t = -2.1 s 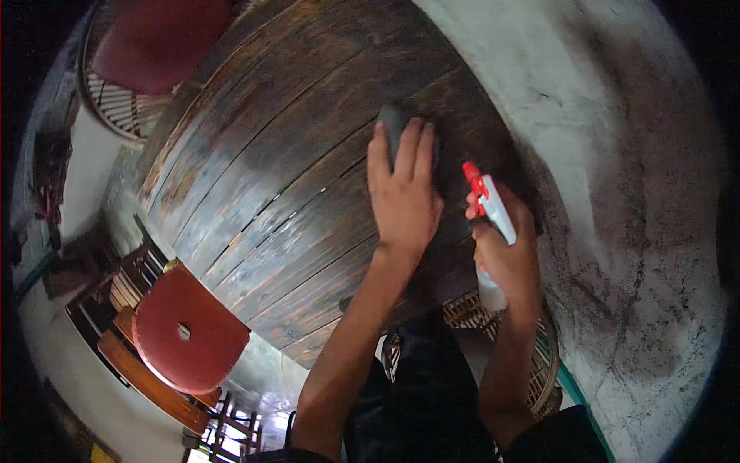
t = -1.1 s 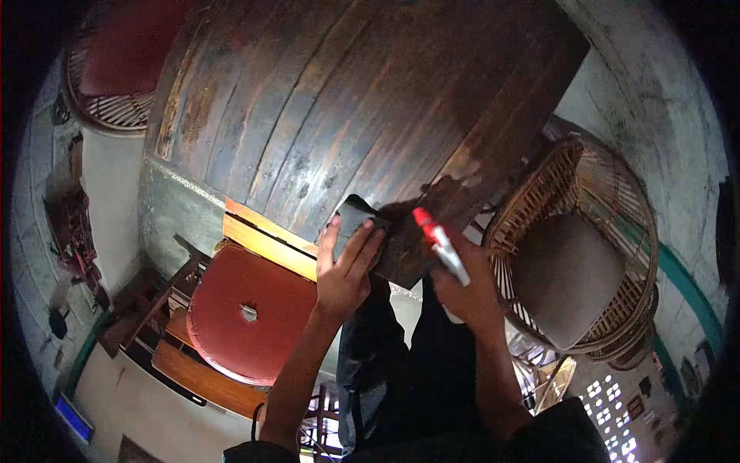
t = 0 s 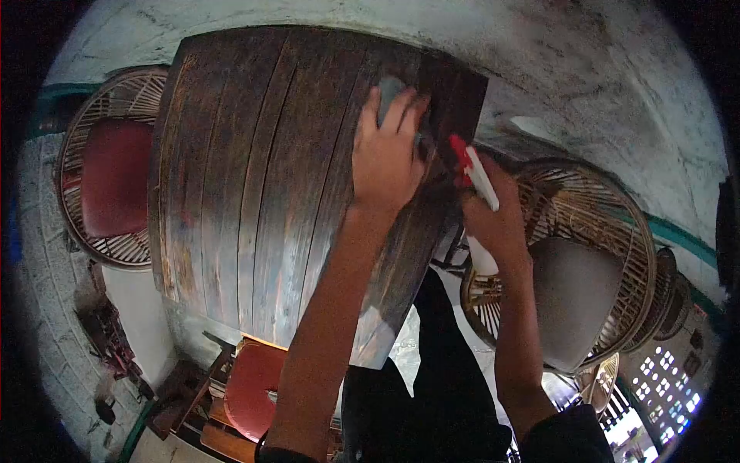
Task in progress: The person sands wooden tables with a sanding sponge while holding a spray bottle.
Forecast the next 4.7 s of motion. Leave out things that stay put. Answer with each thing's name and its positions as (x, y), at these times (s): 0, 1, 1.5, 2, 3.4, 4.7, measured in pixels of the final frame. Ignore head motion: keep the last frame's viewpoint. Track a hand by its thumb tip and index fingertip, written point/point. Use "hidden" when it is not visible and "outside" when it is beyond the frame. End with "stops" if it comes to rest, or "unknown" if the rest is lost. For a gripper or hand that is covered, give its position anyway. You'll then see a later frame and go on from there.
gray folded sanding pad: (394, 110) (381, 324) (457, 110) (421, 229) outside outside
white spray bottle with red nozzle: (478, 203) (424, 363) (505, 179) (492, 306) outside outside
left hand: (408, 146)/(422, 96) (395, 341)/(407, 321) (481, 142)/(479, 93) (428, 264)/(448, 219) outside outside
right hand: (464, 194)/(460, 170) (416, 360)/(418, 343) (496, 159)/(500, 135) (486, 298)/(487, 277) outside outside

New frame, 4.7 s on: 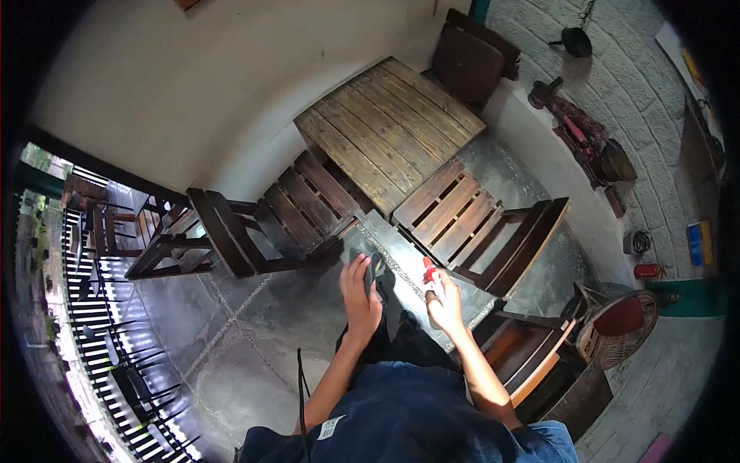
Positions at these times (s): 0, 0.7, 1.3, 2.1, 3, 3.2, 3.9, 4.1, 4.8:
gray folded sanding pad: (372, 272) (360, 194) (385, 199) (310, 112) (380, 180) (374, 178) (310, 111) (320, 124) (383, 190)
white spray bottle with red nozzle: (435, 289) (400, 211) (418, 207) (344, 134) (406, 208) (393, 192) (339, 132) (346, 137) (424, 237)
left hand: (373, 284)/(367, 259) (366, 206)/(361, 185) (390, 208)/(397, 188) (314, 117)/(308, 102) (390, 190)/(384, 173) (381, 184)/(374, 167) (317, 114)/(308, 106) (326, 128)/(317, 118) (391, 201)/(384, 181)
right hand: (433, 292)/(428, 276) (398, 214)/(393, 205) (419, 209)/(413, 200) (340, 135)/(338, 131) (402, 206)/(397, 201) (389, 194)/(384, 188) (332, 133)/(331, 131) (339, 137)/(338, 134) (418, 236)/(416, 232)

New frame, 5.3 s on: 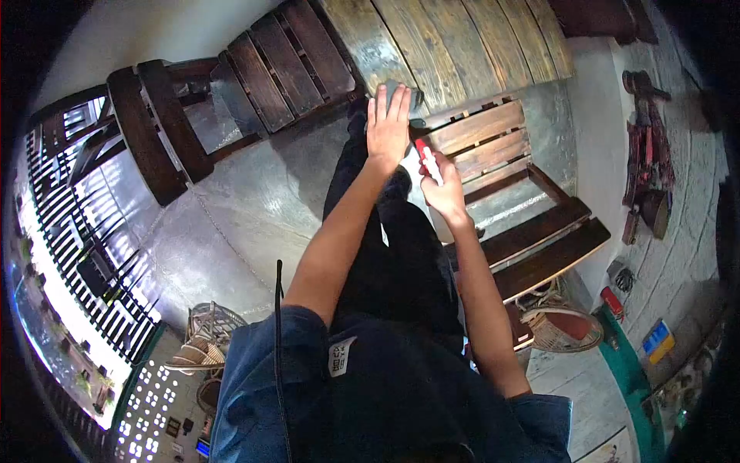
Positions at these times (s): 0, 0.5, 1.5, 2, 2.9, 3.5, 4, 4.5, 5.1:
gray folded sanding pad: (398, 101) outside (363, 30) (403, 112) (370, 35) outside outside (397, 66) (356, 7)
white spray bottle with red nozzle: (434, 182) (385, 46) (420, 116) (444, 223) (408, 72) outside (409, 23) (445, 119) outside
left hand: (407, 117)/(406, 89) outside (374, 41)/(368, 18) (410, 129)/(413, 103) (383, 45)/(373, 24) outside outside (395, 85)/(413, 66) (355, 19)/(368, 2)
right hand: (427, 175)/(422, 161) (374, 44)/(368, 37) (410, 109)/(404, 99) (436, 216)/(433, 202) (397, 66)/(393, 61) outside (400, 19)/(392, 12) (438, 116)/(432, 102) outside

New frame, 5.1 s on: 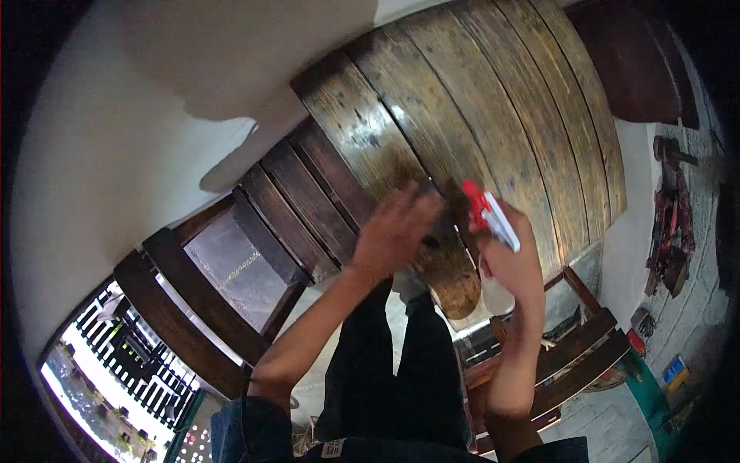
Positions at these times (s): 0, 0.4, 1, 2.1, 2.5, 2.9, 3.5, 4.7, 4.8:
gray folded sanding pad: (421, 208) (370, 67) (433, 110) (515, 266) (491, 305) (526, 286) (475, 312) (375, 127) (410, 163)
white spray bottle with red nozzle: (494, 241) (469, 187) (513, 294) (502, 344) (508, 349) (502, 347) (463, 365) (397, 241) (422, 276)
left hand: (421, 229)/(437, 203) (380, 71)/(368, 50) (441, 125)/(450, 99) (511, 278)/(528, 264) (478, 317)/(503, 311) (519, 298)/(538, 285) (462, 322)/(487, 317) (378, 134)/(383, 109) (410, 172)/(420, 149)
right hand: (484, 235)/(472, 211) (457, 179)/(450, 146) (508, 296)/(508, 278) (499, 342)/(507, 324) (505, 350)/(511, 333) (497, 349)/(501, 333) (458, 366)/(462, 350) (391, 230)/(393, 205) (418, 273)/(420, 249)

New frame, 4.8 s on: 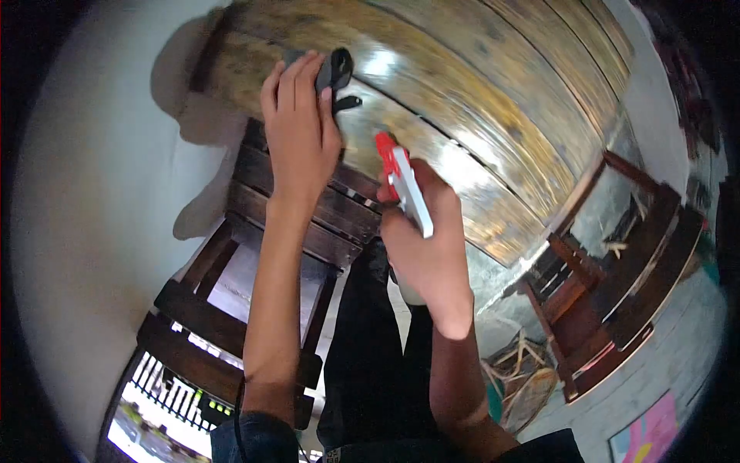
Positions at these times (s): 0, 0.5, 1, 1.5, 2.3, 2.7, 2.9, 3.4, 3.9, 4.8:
gray folded sanding pad: (319, 79) (525, 240) (363, 95) (229, 13) (546, 188) (546, 169) (454, 80) (239, 0) (433, 48) (476, 59)
white spray bottle with red nozzle: (406, 213) (539, 309) (489, 208) (350, 36) (595, 254) (579, 247) (534, 193) (300, 37) (536, 197) (582, 155)
left hand: (326, 89)/(322, 57) (521, 262)/(548, 243) (373, 120)/(370, 78) (235, 14)/(221, 1) (550, 214)/(559, 198) (538, 195)/(561, 171) (456, 101)/(467, 63) outside (446, 60)/(444, 36) (477, 78)/(482, 43)
right hand: (399, 211)/(387, 177) (532, 310)/(535, 290) (476, 203)/(471, 152) (317, 30)/(325, 12) (589, 257)/(589, 229) (573, 250)/(572, 218) (525, 195)/(519, 154) (259, 32)/(281, 20) (528, 196)/(526, 153) (576, 149)/(558, 113)

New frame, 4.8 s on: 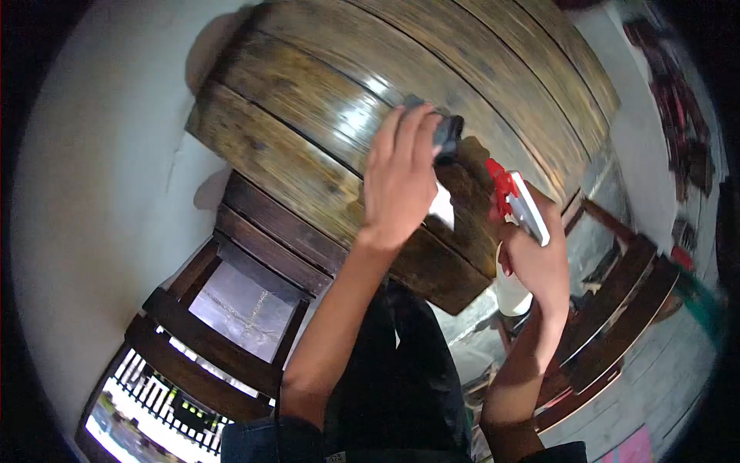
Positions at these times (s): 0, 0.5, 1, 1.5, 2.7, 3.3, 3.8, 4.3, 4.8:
gray folded sanding pad: (425, 134) (246, 27) (466, 83) (536, 194) (500, 148) (546, 190) (542, 195) (465, 298) (525, 240)
white spray bottle with red nozzle: (516, 231) (381, 42) (539, 187) (575, 265) (554, 256) (565, 285) (543, 296) (492, 354) (532, 314)
left hand: (425, 152)/(432, 118) (245, 28)/(230, 16) (471, 103)/(490, 70) (535, 219)/(551, 204) (500, 174)/(523, 151) (535, 205)/(558, 187) (534, 214)/(560, 203) (447, 314)/(477, 306) (521, 252)/(543, 235)
right hand: (510, 226)/(498, 189) (359, 36)/(356, 10) (528, 188)/(526, 149) (568, 264)/(566, 240) (549, 262)/(546, 234) (562, 288)/(559, 265) (541, 302)/(539, 274) (490, 358)/(488, 342) (528, 312)/(530, 293)

